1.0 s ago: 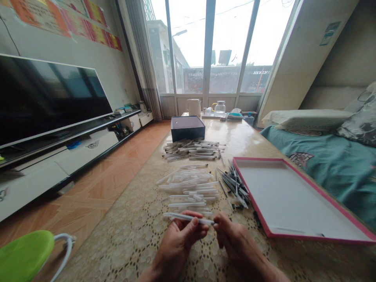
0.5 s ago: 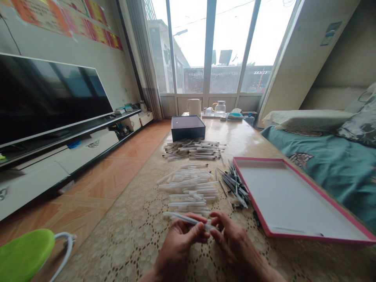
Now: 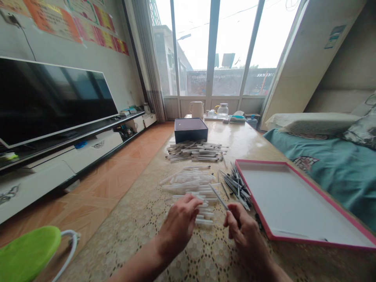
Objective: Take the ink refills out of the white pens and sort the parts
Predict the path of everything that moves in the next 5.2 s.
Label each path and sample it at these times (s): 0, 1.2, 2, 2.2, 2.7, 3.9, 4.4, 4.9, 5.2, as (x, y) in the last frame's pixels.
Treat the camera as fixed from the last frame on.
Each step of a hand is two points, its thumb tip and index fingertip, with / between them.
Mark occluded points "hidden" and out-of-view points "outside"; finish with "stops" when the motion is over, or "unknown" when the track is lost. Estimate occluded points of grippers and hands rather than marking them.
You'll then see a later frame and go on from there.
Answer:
white pen: (220, 200) (206, 227) (203, 232) (204, 233) (243, 205) (292, 227) stops
white pen: hidden hidden hidden hidden (198, 223) (196, 222) (191, 220) (186, 217) (182, 215)
left hand: (200, 213)/(208, 210) (188, 217)/(188, 219) (196, 225)/(194, 230) (197, 226)/(196, 231) (192, 219)/(192, 212) (192, 223)/(190, 225) (192, 219)/(194, 215) (187, 214)/(187, 215) (181, 213)/(181, 212)
right hand: (228, 213)/(225, 216) (218, 236)/(215, 239) (214, 238)/(216, 248) (213, 241)/(217, 253) (254, 220)/(247, 215) (217, 226)/(212, 228) (214, 223)/(214, 225) (229, 195)/(229, 196) (229, 200)/(228, 204)

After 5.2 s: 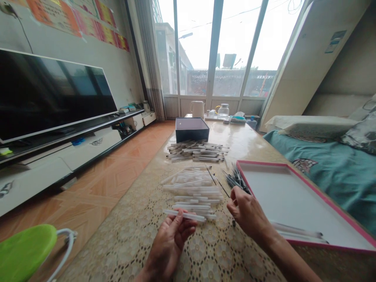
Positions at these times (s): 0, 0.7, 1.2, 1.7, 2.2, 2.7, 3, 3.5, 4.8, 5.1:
thin black ink refill: (224, 190) (213, 221) (210, 223) hidden hidden hidden hidden hidden hidden hidden
small black pen tip: (234, 223) (234, 223) (234, 223) (234, 223) (224, 222) (214, 220) (212, 221) stops
left hand: (184, 214)/(184, 213) (180, 212)/(181, 211) (185, 213)/(184, 212) (183, 214)/(184, 211) (192, 217)/(191, 216) (191, 217)/(191, 215) (192, 216)/(193, 216) stops
right hand: (232, 201)/(231, 205) (228, 230)/(226, 231) (228, 233)/(228, 236) (238, 208)/(236, 214) (231, 221)/(235, 228) (215, 225)/(215, 224) (213, 224)/(213, 225) (216, 223)/(215, 235) (215, 227)/(213, 232) (215, 226)/(214, 234)

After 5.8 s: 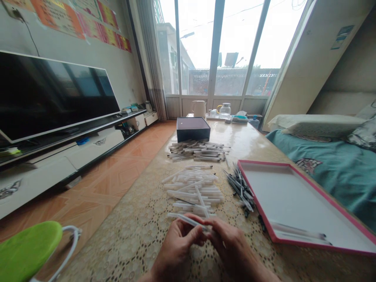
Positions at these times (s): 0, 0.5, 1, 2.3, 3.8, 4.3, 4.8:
white pen: (194, 223) (223, 200) (225, 199) (206, 227) (284, 201) (292, 221) hidden
left hand: (203, 228)/(203, 222) (201, 192)/(204, 188) (198, 182)/(202, 177) (193, 213)/(192, 218) (193, 212)/(191, 206) (192, 212)/(191, 207) (191, 211)/(190, 209)
right hand: (210, 235)/(205, 231) (227, 209)/(227, 217) (228, 210)/(226, 210) (215, 235)/(217, 243) (285, 208)/(281, 206) (280, 219)/(275, 219) (261, 208)/(258, 212)

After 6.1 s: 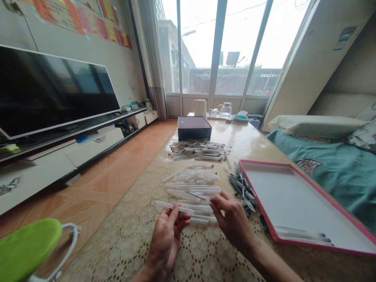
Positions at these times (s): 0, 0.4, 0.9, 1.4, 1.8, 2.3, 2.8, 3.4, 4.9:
white pen: (175, 208) (171, 206) (190, 214) (188, 210) (190, 212) (192, 213) (193, 216) (193, 215) (195, 218)
thin black ink refill: (199, 197) (206, 211) hidden hidden hidden hidden hidden hidden hidden
small black pen tip: hidden hidden hidden hidden hidden (214, 216) (215, 221) (215, 220) (216, 224)
left hand: (179, 207)/(180, 207) (171, 205)/(171, 206) (195, 213)/(195, 212) (188, 211)/(189, 208) (191, 213)/(190, 209) (194, 213)/(192, 210) (197, 216)/(197, 214) (198, 215)/(196, 213) (200, 219)/(200, 217)
right hand: (213, 204)/(211, 210) (228, 224)/(223, 227) (221, 227)/(212, 217) (247, 213)/(244, 214) (228, 210)/(227, 214) (213, 220)/(213, 221) (217, 218)/(218, 233) (218, 222)/(215, 227) (217, 223)/(220, 243)

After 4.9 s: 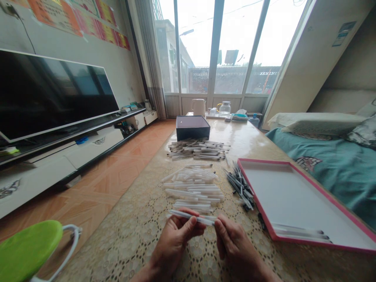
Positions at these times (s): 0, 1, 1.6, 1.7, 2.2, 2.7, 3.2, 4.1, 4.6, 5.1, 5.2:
white pen: (193, 218) (222, 200) (213, 218) (211, 221) (207, 225) (205, 229) (208, 228) (293, 223) (287, 214) stops
white pen: hidden hidden hidden hidden hidden hidden hidden (200, 217) (198, 218) (190, 216) (188, 215)
left hand: (197, 218)/(197, 217) (189, 179)/(192, 177) (191, 207)/(191, 208) (190, 211)/(191, 210) (193, 214)/(194, 218) (196, 219)/(197, 224) (197, 219)/(199, 216) (193, 209)/(194, 208) (199, 220)/(197, 229) (198, 216)/(201, 213) (195, 213)/(199, 214)
right hand: (215, 222)/(218, 242) (228, 212)/(224, 217) (219, 225)/(213, 226) (217, 228)/(213, 232) (215, 231)/(214, 236) (213, 234)/(216, 244) (213, 230)/(216, 243) (291, 219)/(285, 220) (221, 222)/(215, 220) (214, 222)/(212, 223) (217, 212)/(216, 213)

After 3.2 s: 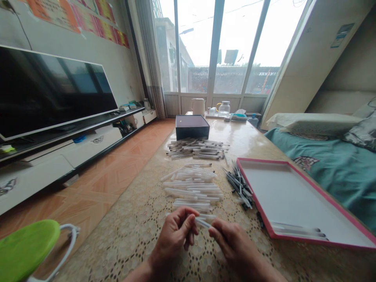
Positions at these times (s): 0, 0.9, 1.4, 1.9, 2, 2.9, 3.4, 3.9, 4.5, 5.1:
white pen: (207, 226) (290, 220) (285, 212) stops
white pen: hidden (199, 215) (198, 216) (189, 215) (187, 213) (174, 203) (178, 205) (181, 204) (184, 208) (187, 209)
thin black ink refill: hidden hidden hidden hidden hidden (216, 201) (206, 216) hidden hidden hidden
left hand: (197, 217)/(198, 214) (192, 208)/(193, 207) (198, 218)/(197, 227) (197, 214)/(200, 212) (195, 211)/(199, 213) (178, 203)/(179, 201) (184, 203)/(183, 204) (183, 205)/(184, 203) (188, 206)/(188, 206) (191, 209)/(192, 207)
right hand: (212, 228)/(215, 240) (289, 217)/(283, 217) (220, 220)/(214, 218) (213, 220)/(211, 221) (216, 210)/(215, 212) (225, 209)/(225, 215) (219, 224)/(218, 229) (238, 204)/(236, 208) (246, 208)/(242, 206) (214, 212)/(213, 213)

